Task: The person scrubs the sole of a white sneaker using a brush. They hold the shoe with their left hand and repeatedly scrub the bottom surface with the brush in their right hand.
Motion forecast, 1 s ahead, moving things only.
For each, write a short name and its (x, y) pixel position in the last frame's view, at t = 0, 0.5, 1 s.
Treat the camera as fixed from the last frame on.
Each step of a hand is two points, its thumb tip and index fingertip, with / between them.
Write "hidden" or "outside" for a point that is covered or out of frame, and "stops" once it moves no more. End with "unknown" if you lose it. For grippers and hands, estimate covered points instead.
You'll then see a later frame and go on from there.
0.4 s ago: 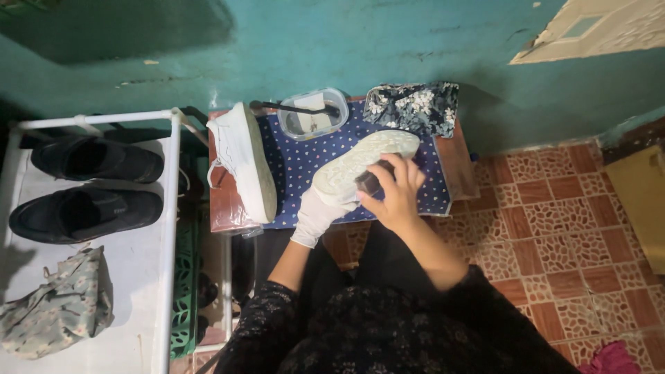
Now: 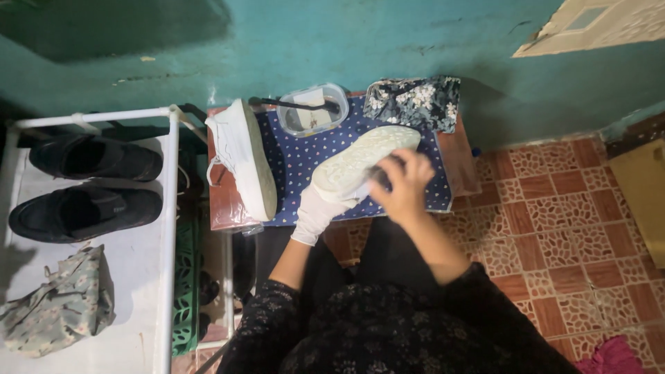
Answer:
small dark scrubbing brush: (388, 175) (420, 147) (390, 160)
right hand: (374, 174)/(386, 157) (401, 153)/(412, 138) (376, 170)/(383, 151)

